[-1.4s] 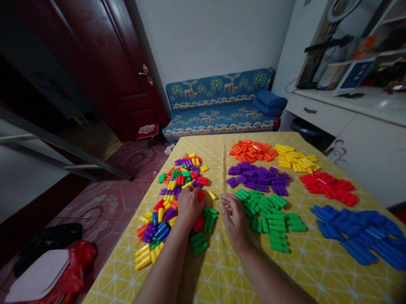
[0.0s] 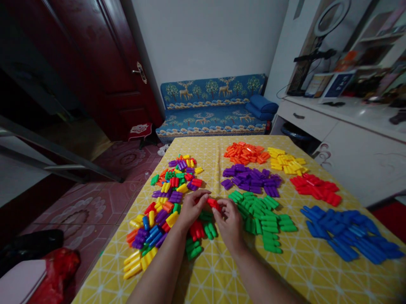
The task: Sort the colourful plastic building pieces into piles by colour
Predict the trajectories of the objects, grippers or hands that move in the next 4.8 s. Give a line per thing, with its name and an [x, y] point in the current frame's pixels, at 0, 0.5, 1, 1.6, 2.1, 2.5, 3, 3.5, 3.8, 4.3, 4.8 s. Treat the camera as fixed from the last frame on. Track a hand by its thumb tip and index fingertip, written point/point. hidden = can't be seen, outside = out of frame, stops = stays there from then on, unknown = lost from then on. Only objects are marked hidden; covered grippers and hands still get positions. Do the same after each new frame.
red plastic block: [214, 203] [260, 184] [327, 182] hidden hidden hidden hidden hidden hidden hidden hidden
red-orange plastic block: [197, 182] [197, 182] [197, 182] [197, 182] [198, 185] [198, 187] [197, 185] [209, 182] [212, 183] [206, 177] [209, 179]
left hand: [209, 195]/[211, 193] [208, 196]/[211, 196] [208, 196]/[211, 196] [202, 191]/[206, 189] [201, 185]/[204, 183] [201, 185]/[202, 184] [201, 185]/[200, 181] [210, 184]/[213, 177] [213, 184]/[215, 180] [207, 175]/[207, 174] [209, 177]/[209, 176]
right hand: [216, 207]/[217, 204] [267, 189]/[270, 185] [312, 180]/[313, 178] [210, 206]/[210, 197] [212, 205]/[212, 196] [208, 212]/[204, 200] [208, 211]/[205, 199] [214, 207]/[210, 195] [213, 211]/[209, 199] [208, 211]/[207, 197] [210, 205]/[205, 204]

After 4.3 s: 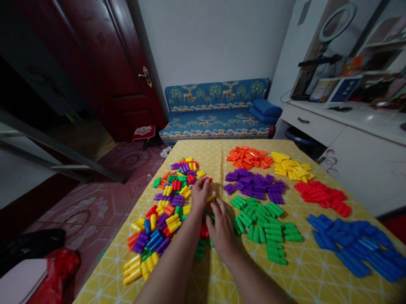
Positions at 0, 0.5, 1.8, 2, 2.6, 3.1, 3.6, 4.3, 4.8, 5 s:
red-orange plastic block: [209, 181] [212, 183] [213, 184] [213, 186] [222, 190] [240, 186] hidden hidden hidden hidden
left hand: [209, 179]/[210, 178] [212, 181]/[212, 180] [215, 186]/[213, 180] [215, 189]/[214, 179] [227, 195]/[223, 184] [223, 188]/[223, 186] [222, 189]/[223, 189] [216, 189]/[221, 188] [209, 185]/[214, 182] [204, 182]/[208, 178]

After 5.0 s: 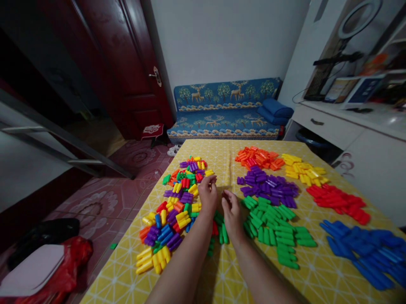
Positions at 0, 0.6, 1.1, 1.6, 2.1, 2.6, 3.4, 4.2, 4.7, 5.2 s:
heap of mixed-colour blocks: [176, 209] [176, 209] [188, 193] [188, 202] [188, 209] [193, 211] [196, 206] [198, 201] [193, 200] [193, 202]
left hand: [213, 182]/[217, 177] [214, 166]/[214, 161] [209, 163]/[201, 158] [224, 181]/[222, 175] [180, 197]/[182, 191] [180, 194]/[176, 186] [187, 170]/[184, 168] [225, 190]/[227, 184] [213, 204]/[218, 197] [211, 204]/[213, 200]
right hand: [224, 199]/[224, 192] [224, 198]/[223, 192] [223, 197]/[222, 193] [230, 194]/[229, 189] [232, 195]/[228, 190] [218, 197]/[223, 185] [221, 197]/[223, 184] [238, 195]/[237, 186] [226, 198]/[226, 189] [222, 208]/[216, 197]

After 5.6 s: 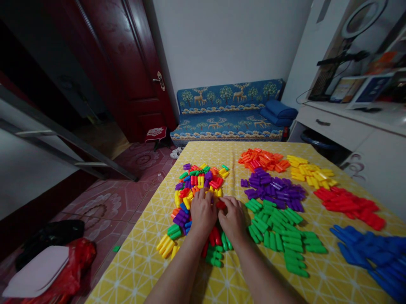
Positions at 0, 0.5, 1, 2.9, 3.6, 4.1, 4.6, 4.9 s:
yellow plastic block: hidden hidden hidden [216, 197] [221, 207] [305, 171] hidden hidden
left hand: [213, 202]/[215, 199] [209, 200]/[206, 187] [207, 200]/[208, 188] [210, 197]/[213, 194] [218, 201]/[214, 208] [216, 201]/[216, 211] [215, 198]/[216, 207] [214, 198]/[216, 201]
right hand: [224, 209]/[219, 199] [227, 204]/[224, 195] [217, 200]/[211, 189] unknown

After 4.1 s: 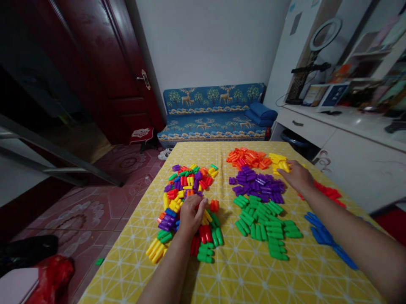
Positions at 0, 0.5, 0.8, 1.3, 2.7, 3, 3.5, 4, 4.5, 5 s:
orange plastic block: [214, 205] [214, 205] [214, 205] [218, 211] [243, 182] [241, 160] hidden hidden hidden hidden
green plastic block: [217, 236] [217, 236] [217, 236] [217, 236] [217, 236] [217, 236] [217, 236] [217, 236] [217, 236] [209, 218]
left hand: [206, 199]/[205, 209] [205, 197]/[205, 205] [204, 197]/[206, 200] [205, 197]/[206, 200] [204, 197]/[206, 200] [204, 196]/[206, 199] [204, 197]/[206, 199] [204, 197]/[206, 200] [204, 197]/[206, 200] [200, 193]/[202, 195]
right hand: [276, 169]/[285, 163] [269, 168]/[277, 159] [221, 214]/[209, 205] [222, 208]/[215, 203] [242, 181]/[240, 177] [241, 164]/[238, 156] [243, 165]/[242, 161] [254, 165]/[258, 156] [291, 194]/[289, 185] [208, 227]/[204, 212]

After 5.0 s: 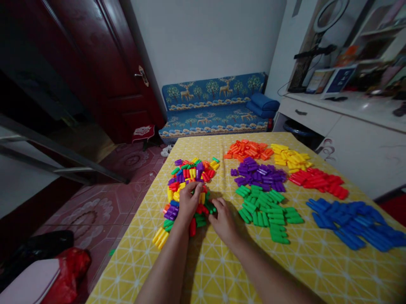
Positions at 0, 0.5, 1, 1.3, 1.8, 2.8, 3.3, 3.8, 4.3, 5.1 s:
green plastic block: [212, 208] [219, 197] [218, 199] [218, 200] [295, 198] hidden hidden hidden hidden hidden
small yellow plastic block: hidden hidden hidden hidden [213, 199] [211, 197] [208, 196] [207, 195] [204, 188] [222, 200]
left hand: [202, 184]/[205, 187] [212, 202]/[216, 194] [214, 205]/[214, 196] [216, 204]/[215, 192] [219, 203]/[216, 195] [216, 199]/[220, 191] [218, 197]/[217, 190] [219, 197]/[216, 190] [204, 190]/[205, 179] [217, 200]/[221, 195]
right hand: [212, 216]/[207, 203] [220, 196]/[220, 190] [219, 197]/[220, 192] [216, 200]/[216, 194] [294, 193]/[293, 191] [231, 208]/[231, 206] [225, 215]/[217, 208] [227, 213]/[221, 204] [250, 200]/[248, 196] [238, 208]/[235, 194]

